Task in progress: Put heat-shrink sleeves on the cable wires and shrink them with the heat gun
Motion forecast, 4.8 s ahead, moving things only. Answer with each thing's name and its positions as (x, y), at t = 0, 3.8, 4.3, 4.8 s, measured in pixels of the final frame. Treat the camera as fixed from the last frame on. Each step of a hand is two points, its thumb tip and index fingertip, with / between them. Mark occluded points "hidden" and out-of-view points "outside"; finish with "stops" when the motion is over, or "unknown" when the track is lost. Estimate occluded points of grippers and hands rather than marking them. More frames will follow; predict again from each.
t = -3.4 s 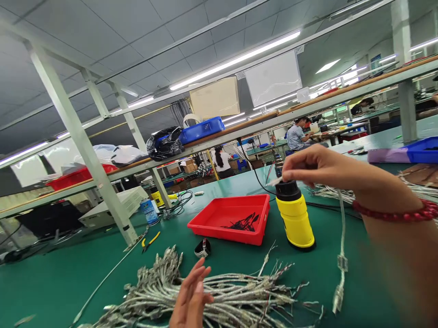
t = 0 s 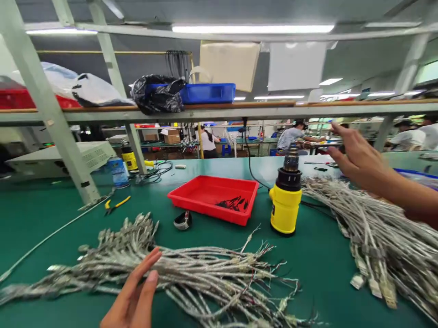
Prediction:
silver braided cable: hidden (188, 297) (193, 316) outside

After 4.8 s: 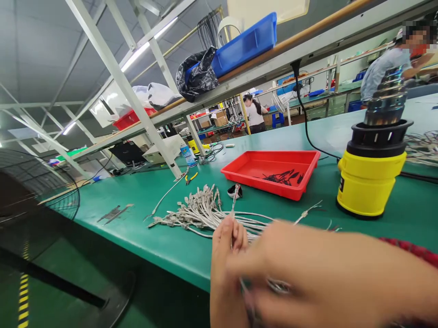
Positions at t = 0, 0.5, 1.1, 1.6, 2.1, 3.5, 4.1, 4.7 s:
silver braided cable: (240, 273) (249, 269) (245, 268) (235, 293) (229, 268) (248, 285) (246, 284) (243, 278)
black heat-shrink sleeve: hidden hidden hidden (244, 183) (235, 204) (235, 207) (229, 224) (235, 226)
left hand: (230, 214)/(236, 241) (250, 220)/(259, 240) (248, 224)/(260, 244) (219, 236)/(228, 270) (234, 250)/(238, 284) (232, 242)/(249, 274) (226, 238)/(239, 270) (209, 237)/(248, 265)
right hand: (233, 252)/(241, 265) (276, 183)/(289, 194) (278, 173)/(276, 177) (235, 188)/(242, 187) (229, 202)/(236, 203) (230, 204)/(233, 206) (219, 234)/(229, 226) (231, 244)/(238, 241)

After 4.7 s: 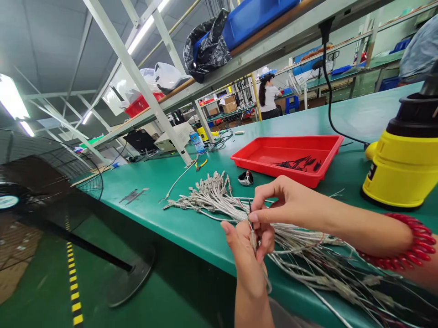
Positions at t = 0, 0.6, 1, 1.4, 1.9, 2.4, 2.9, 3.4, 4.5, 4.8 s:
silver braided cable: (260, 260) (261, 262) (262, 266) (264, 270) (263, 274) (253, 251) (238, 253) (251, 268) (243, 267) (238, 233)
black heat-shrink sleeve: (250, 210) (251, 213) (253, 215) (254, 216) (262, 224) (255, 213) (234, 205) (247, 206) (236, 202) (242, 202)
left hand: (224, 218)/(263, 247) (227, 216)/(259, 253) (228, 216)/(262, 259) (228, 220)/(264, 264) (232, 218)/(257, 279) (268, 242)/(279, 252) (220, 218)/(237, 243) (227, 204)/(235, 222) (222, 214)/(233, 239) (224, 222)/(230, 216)
right hand: (247, 226)/(253, 224) (250, 232)/(257, 228) (251, 238)/(257, 231) (253, 243)/(258, 233) (255, 207)/(244, 231) (252, 221)/(258, 227) (240, 212)/(245, 215) (253, 230)/(247, 240) (238, 228)/(238, 215) (241, 236)/(235, 221)

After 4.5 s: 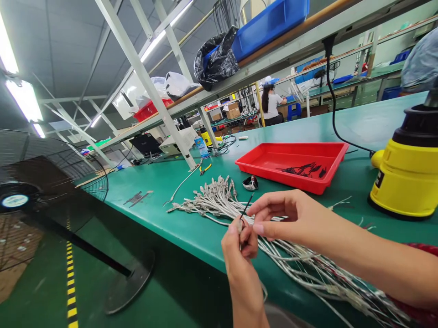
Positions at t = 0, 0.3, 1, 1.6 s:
silver braided cable: (255, 269) (248, 235) (252, 229) (253, 229)
black heat-shrink sleeve: (246, 205) (251, 205) (262, 206) (263, 205)
left hand: (232, 216)/(242, 242) (234, 225)/(239, 219) (244, 217)/(251, 227) (243, 217)/(249, 229)

